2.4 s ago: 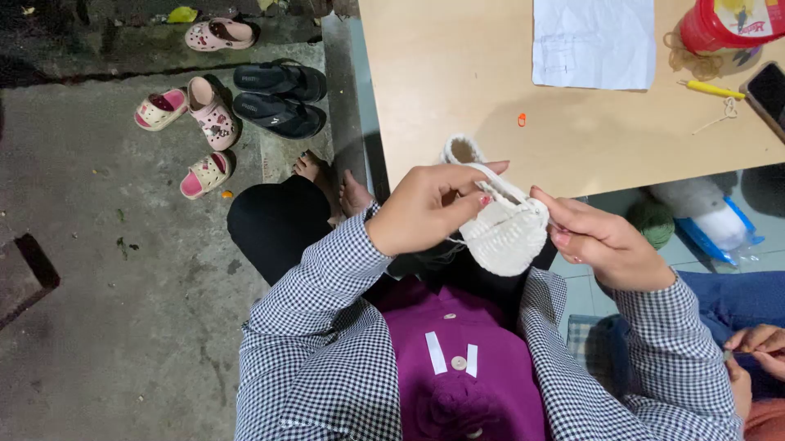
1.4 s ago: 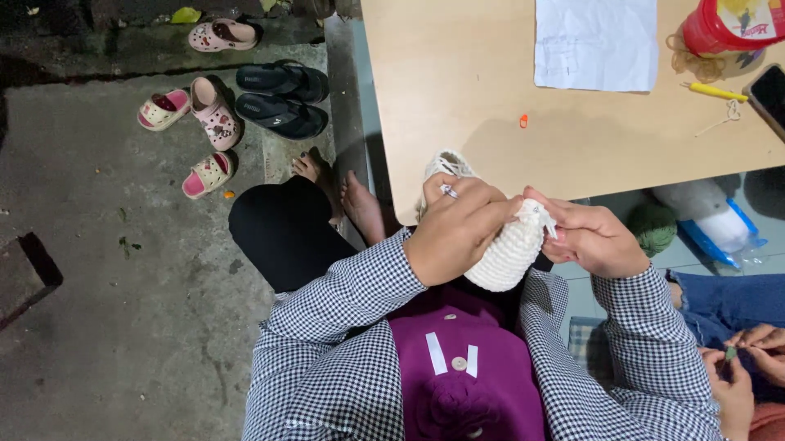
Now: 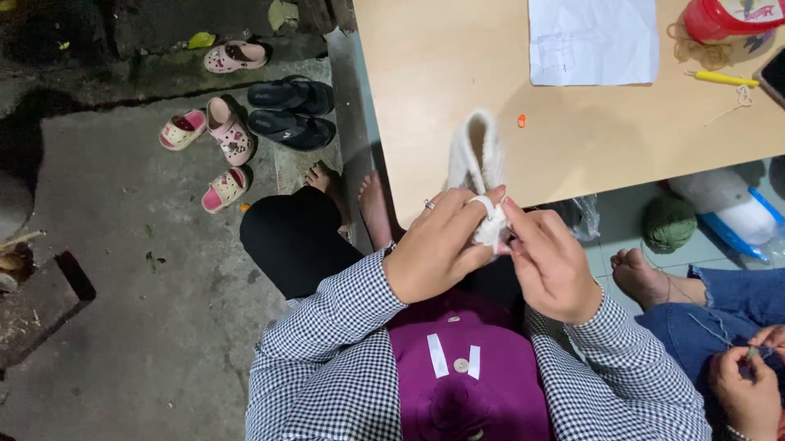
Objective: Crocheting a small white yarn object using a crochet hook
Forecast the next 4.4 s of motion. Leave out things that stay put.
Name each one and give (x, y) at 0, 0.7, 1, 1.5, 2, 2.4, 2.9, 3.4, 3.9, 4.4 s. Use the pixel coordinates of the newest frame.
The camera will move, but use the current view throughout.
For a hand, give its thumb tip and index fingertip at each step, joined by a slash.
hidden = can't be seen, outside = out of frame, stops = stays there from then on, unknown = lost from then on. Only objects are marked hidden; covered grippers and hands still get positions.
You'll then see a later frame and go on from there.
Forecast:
white crocheted yarn piece: (481, 178) (507, 218) (495, 234) (468, 266) (473, 266) (482, 257) (484, 269) (482, 279) (482, 279) (503, 251)
pink-handled crochet hook: hidden hidden hidden (510, 232) (519, 249) (519, 241) (518, 231) (516, 236) (558, 235) (530, 227)
left hand: (502, 249)/(495, 209) (468, 228)/(482, 216) (466, 234)/(483, 215) (469, 239)/(488, 225) (470, 239)/(487, 229) (479, 237)/(493, 223) (477, 235)/(494, 227) (475, 249)/(500, 243) (477, 254)/(500, 251) (499, 241)/(511, 220)
right hand: (517, 243)/(505, 204) (515, 242)/(506, 226) (528, 238)/(515, 229) (538, 249)/(519, 226) (536, 253)/(510, 237) (531, 245)/(512, 216) (523, 239)/(507, 217) (542, 237)/(523, 232) (546, 232)/(529, 234) (541, 239)/(530, 223)

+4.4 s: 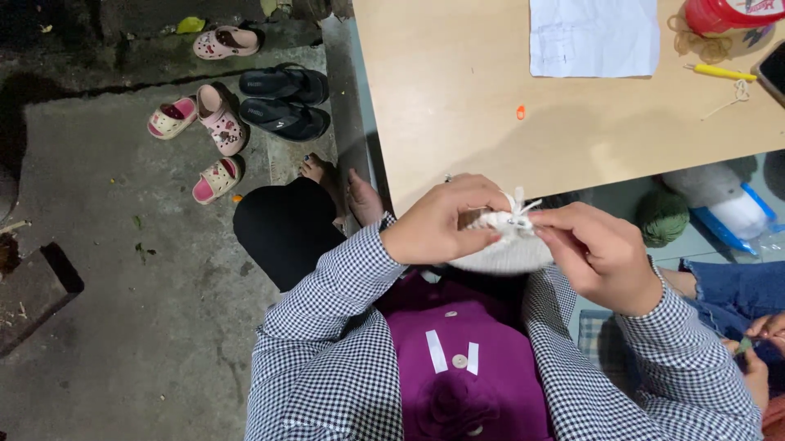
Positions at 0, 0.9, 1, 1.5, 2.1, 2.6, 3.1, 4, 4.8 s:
white crocheted yarn piece: (503, 245) (491, 247) (492, 250) (484, 262) (479, 267) (472, 265) (466, 267) (488, 262) (504, 247)
pink-handled crochet hook: (530, 220) (516, 198) (515, 202) (527, 211) (558, 218) (563, 224) (560, 231) (527, 239) (529, 232)
left hand: (498, 235)/(511, 214) (495, 208)/(523, 182) (495, 210)/(526, 185) (488, 225)/(528, 204) (485, 226)/(529, 206) (484, 232)/(514, 234) (482, 233)/(524, 233) (497, 236)/(535, 222) (509, 224)/(525, 202)
right hand: (542, 233)/(531, 217) (530, 202)/(515, 195) (534, 205)/(517, 200) (546, 216)/(518, 208) (552, 213)/(518, 210) (543, 220)/(531, 217) (542, 227)/(529, 226) (536, 242)/(525, 235) (537, 236)/(530, 219)

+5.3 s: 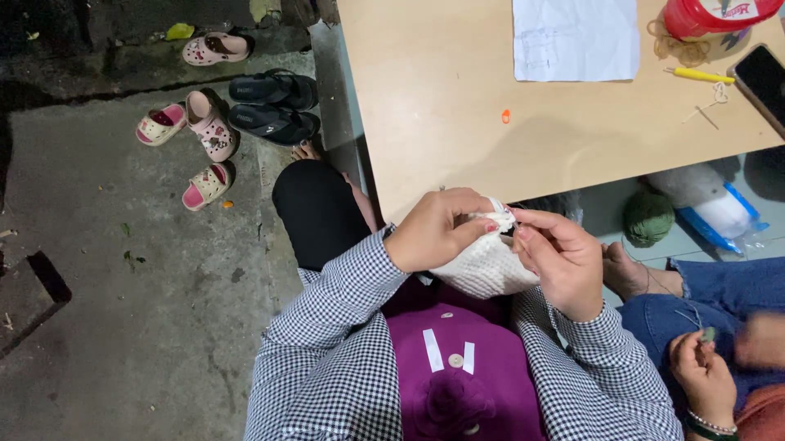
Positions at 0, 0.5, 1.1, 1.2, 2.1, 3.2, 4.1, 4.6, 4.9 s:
white crocheted yarn piece: (488, 260) (507, 216) (482, 256) (480, 260) (477, 232) (488, 141) (485, 145) (480, 159) (481, 152)
left hand: (494, 225)/(504, 215) (494, 245)/(496, 216) (480, 242)/(495, 231) (471, 238)/(496, 228) (507, 173)/(526, 173) (487, 186)/(510, 174) (479, 215)/(490, 154) (438, 217)/(463, 218) (470, 208)/(470, 176)
right hand: (525, 232)/(515, 215) (518, 229)/(512, 216) (517, 242)/(495, 237) (521, 245)/(494, 241) (541, 198)/(511, 182) (511, 189)/(504, 178) (504, 203)/(496, 173) (509, 211)/(500, 183) (495, 210)/(484, 185)

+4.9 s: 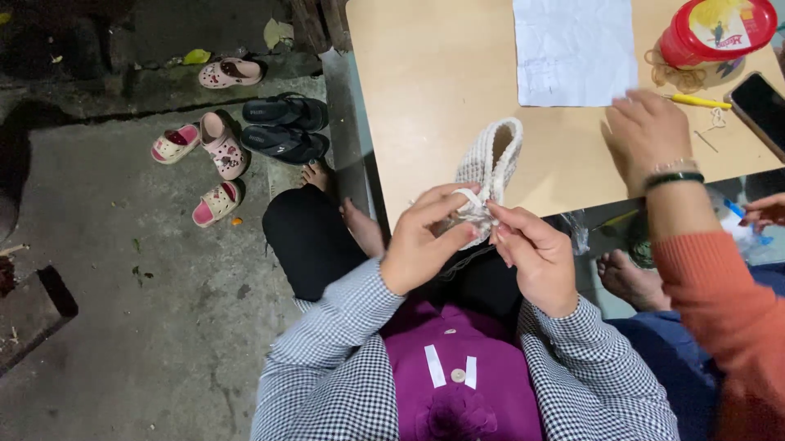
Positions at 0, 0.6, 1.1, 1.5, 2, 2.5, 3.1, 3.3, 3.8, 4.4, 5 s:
white crocheted yarn piece: (488, 174) (486, 176) (491, 180) (499, 185) (494, 186) (496, 193) (508, 208) (510, 212) (508, 214) (511, 218) (520, 207)
left hand: (478, 227)/(477, 197) (472, 209)/(473, 173) (501, 255)/(494, 210) (480, 232)/(465, 157) (481, 230)/(467, 163) (482, 235)/(477, 173) (485, 245)/(497, 196) (483, 244)/(500, 209) (480, 242)/(511, 177) (478, 240)/(519, 194) (495, 241)/(508, 226)
right hand: (501, 229)/(491, 205) (498, 230)/(491, 194) (503, 238)/(498, 226) (502, 236)/(494, 224) (498, 233)/(492, 220) (509, 234)/(496, 219) (531, 246)/(496, 221) (533, 252)/(503, 223) (539, 247)/(502, 228) (537, 247)/(517, 235) (533, 240)/(519, 217)

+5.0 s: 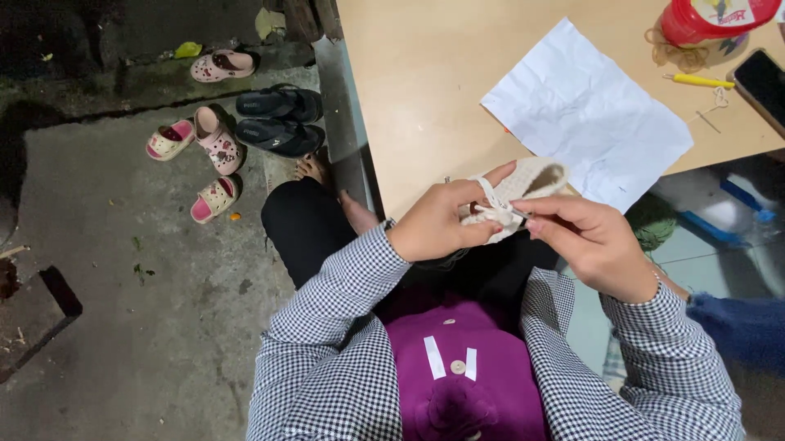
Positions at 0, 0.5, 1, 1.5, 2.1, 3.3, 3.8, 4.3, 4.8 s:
white crocheted yarn piece: (518, 194) (470, 202) (455, 164) (451, 166) (447, 167) (475, 168) (482, 178) stops
pink-handled crochet hook: (522, 217) (532, 197) (542, 178) (560, 177) (560, 180) (532, 201) (563, 218) (555, 224) (563, 216)
left hand: (492, 229)/(506, 213) (478, 181)/(476, 133) (483, 200)/(515, 180) (519, 182)/(514, 171) (520, 188)/(524, 159) (531, 194)/(540, 158) (524, 223)/(543, 172) (510, 231)/(538, 206) (529, 209)/(536, 163)
right hand: (531, 227)/(517, 204) (505, 174)/(488, 156) (523, 191)/(522, 161) (528, 170)/(539, 168) (541, 182)/(543, 183) (525, 212)/(527, 210) (544, 215)/(543, 209) (535, 219)/(532, 218) (544, 219)/(548, 216)

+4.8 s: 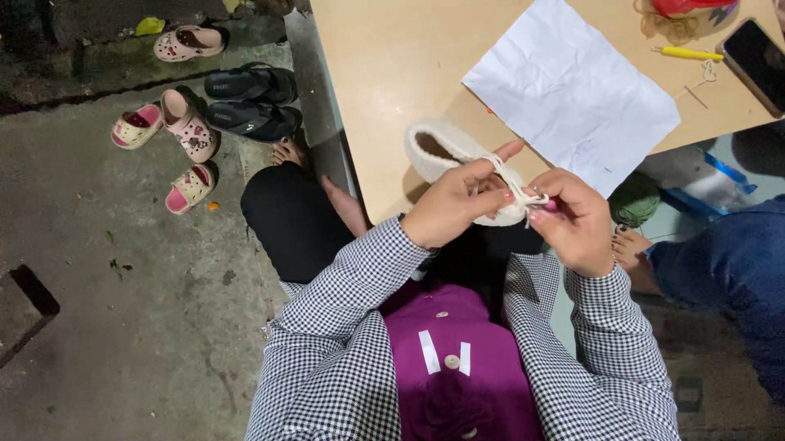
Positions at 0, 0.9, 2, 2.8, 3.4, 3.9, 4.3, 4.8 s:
white crocheted yarn piece: (467, 168) (471, 162) (467, 177) (481, 135) (494, 169) (498, 164) (506, 160) (508, 161)
pink-handled crochet hook: (547, 205) (538, 210) (532, 191) (532, 169) (536, 163) (557, 176) (570, 188) (570, 182)
left hand: (512, 198)/(519, 149) (490, 214)/(520, 196) (454, 173)/(466, 187) (491, 179)/(494, 165) (503, 165)/(496, 170) (526, 168)/(528, 175) (549, 182)/(543, 188) (558, 181)/(555, 192)
right hand: (527, 209)/(532, 205) (521, 216)/(515, 196) (499, 207)/(494, 200) (502, 176)/(497, 167) (544, 183)/(539, 149) (567, 194)/(559, 175) (581, 208)/(579, 187) (582, 202)/(582, 179)

